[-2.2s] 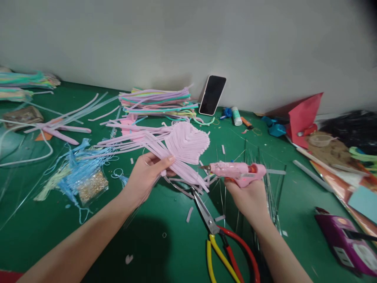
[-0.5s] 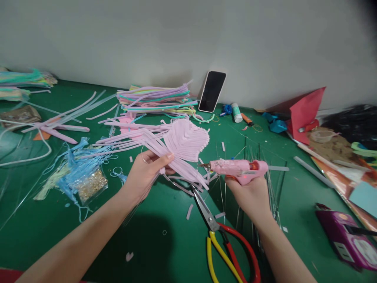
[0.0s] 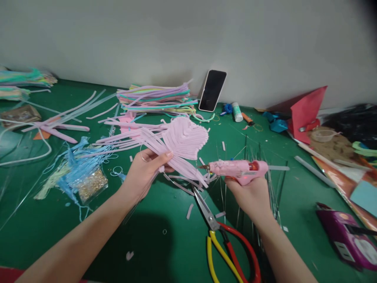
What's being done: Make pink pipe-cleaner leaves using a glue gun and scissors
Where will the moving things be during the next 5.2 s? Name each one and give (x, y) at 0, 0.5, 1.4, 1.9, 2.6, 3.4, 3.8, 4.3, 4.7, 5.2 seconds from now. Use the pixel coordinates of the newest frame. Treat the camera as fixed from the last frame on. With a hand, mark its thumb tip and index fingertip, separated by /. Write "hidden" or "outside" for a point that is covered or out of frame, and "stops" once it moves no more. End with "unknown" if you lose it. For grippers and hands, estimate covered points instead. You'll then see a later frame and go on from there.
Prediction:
pink pipe-cleaner leaf: (179, 145) (180, 145) (182, 145) (188, 153) (188, 155) (188, 150) (185, 149) (188, 151) (189, 152) (193, 156)
pink glue gun: (238, 168) (238, 167) (232, 158) stops
left hand: (175, 154)/(175, 151) (175, 154)/(175, 152) (175, 154)/(173, 157) (180, 161)/(179, 161) (183, 163)/(180, 165) (182, 161)/(179, 163) (179, 159)/(178, 161) (183, 161)/(180, 165) (184, 162)/(184, 162) (188, 166)/(186, 168)
right hand: (228, 177)/(234, 185) (227, 176)/(232, 183) (208, 177)/(206, 180) (209, 178)/(208, 183) (217, 179)/(215, 181) (202, 176)/(213, 157) (220, 180)/(208, 173) (216, 181)/(209, 183) (218, 187)/(210, 177) (224, 181)/(218, 182)

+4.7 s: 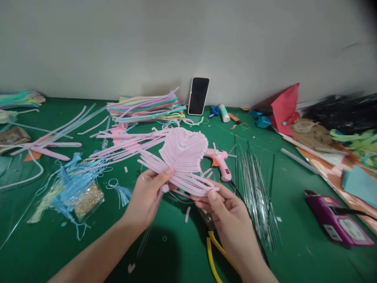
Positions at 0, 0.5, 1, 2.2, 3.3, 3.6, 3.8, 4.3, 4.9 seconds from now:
left hand: (175, 168)/(176, 168) (179, 172)/(178, 174) (179, 172)/(176, 173) (176, 173)/(176, 176) (175, 169)/(174, 170) (175, 170)/(175, 171) (174, 171)/(174, 172) (177, 174)/(174, 174) (176, 170)/(176, 168)
right hand: (209, 189)/(202, 179) (213, 182)/(209, 183) (213, 174)/(208, 177) (209, 174)/(204, 183) (205, 197)/(200, 192) (210, 185)/(201, 186) (208, 183)/(200, 183) (201, 184)/(201, 180) (226, 177)/(203, 169)

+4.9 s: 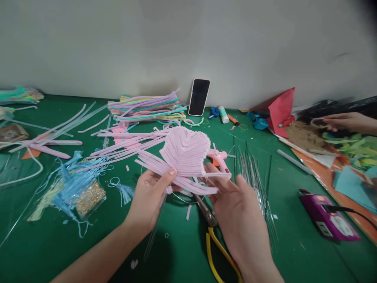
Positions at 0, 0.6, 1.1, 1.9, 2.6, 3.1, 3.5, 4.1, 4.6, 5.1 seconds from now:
pink pipe-cleaner leaf: (181, 159) (184, 161) (184, 161) (184, 161) (186, 163) (186, 164) (184, 161) (180, 158) (183, 159) (174, 186)
left hand: (179, 168)/(178, 166) (180, 174)/(177, 177) (180, 173)/(177, 174) (179, 170)/(180, 171) (181, 170)/(180, 169) (185, 176)/(180, 173) (184, 175)/(178, 173) (181, 174)/(176, 173) (184, 174)/(185, 173) unknown
right hand: (227, 174)/(204, 167) (213, 180)/(196, 178) (211, 178)/(200, 168) (244, 178)/(250, 159) (222, 178)/(216, 190) (223, 177)/(219, 192) (210, 187)/(216, 185) (196, 196)/(210, 180) (194, 186)/(192, 185) (194, 192)/(199, 197)

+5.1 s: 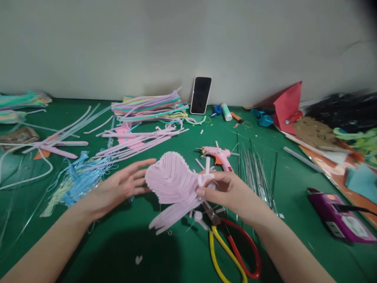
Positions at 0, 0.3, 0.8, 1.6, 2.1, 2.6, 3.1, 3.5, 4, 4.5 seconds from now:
pink pipe-cleaner leaf: (176, 185) (173, 198) (175, 200) (174, 199) (173, 199) (173, 207) (174, 199) (175, 202) (175, 201) (176, 204)
right hand: (196, 191)/(202, 196) (189, 191)/(191, 193) (190, 189)/(194, 183) (192, 182)/(184, 172) (193, 182)/(186, 180) (193, 188)/(194, 186) (197, 195)/(191, 193) (194, 166)/(202, 182) (189, 178)/(193, 181) (196, 172)/(196, 173)

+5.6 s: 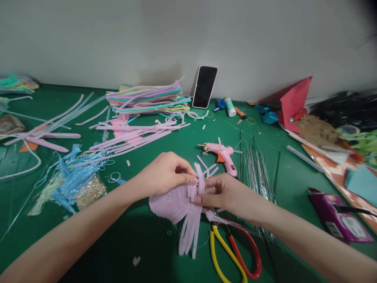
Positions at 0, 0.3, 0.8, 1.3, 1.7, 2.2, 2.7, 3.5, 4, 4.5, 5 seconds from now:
pink pipe-cleaner leaf: (178, 204) (179, 199) (178, 203) (176, 200) (177, 201) (177, 199) (190, 173) (195, 161) (173, 170) (173, 163) (172, 159)
left hand: (196, 181)/(194, 184) (192, 189)/(184, 188) (191, 195)/(183, 192) (192, 191)/(182, 189) (193, 191)/(185, 189) (195, 189)/(185, 187) (198, 175)/(197, 166) (193, 155)/(190, 150) (173, 169)/(173, 162) (171, 165)/(170, 153) (171, 161)/(172, 150)
right hand: (192, 203)/(206, 205) (195, 198)/(198, 199) (190, 192)/(196, 196) (193, 198)/(195, 194) (193, 202)/(197, 200) (191, 207)/(195, 209) (202, 190)/(200, 183) (205, 178)/(203, 179) (213, 194)/(200, 180) (182, 189)/(183, 196) (180, 188)/(179, 193)

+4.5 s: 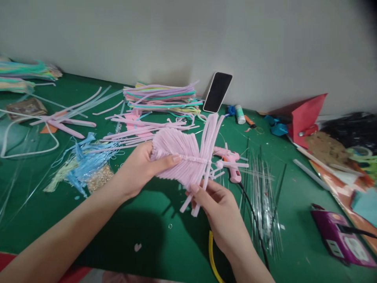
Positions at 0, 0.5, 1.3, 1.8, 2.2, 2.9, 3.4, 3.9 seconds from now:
pink pipe-cleaner leaf: (185, 159) (184, 155) (184, 153) (175, 160) (171, 162) (207, 157) (204, 163) (204, 164)
left hand: (185, 159)/(183, 149) (184, 156)/(185, 147) (183, 153)/(184, 141) (173, 153)/(171, 148) (169, 160)/(171, 143) (167, 138)/(186, 158) (191, 165)/(190, 170) (191, 165)/(191, 167)
right hand: (191, 184)/(191, 191) (189, 182)/(187, 188) (189, 186)/(193, 185) (245, 199)/(224, 175) (302, 214)/(242, 180) (215, 182)/(212, 181) (209, 191)/(206, 186) (204, 195)/(204, 190)

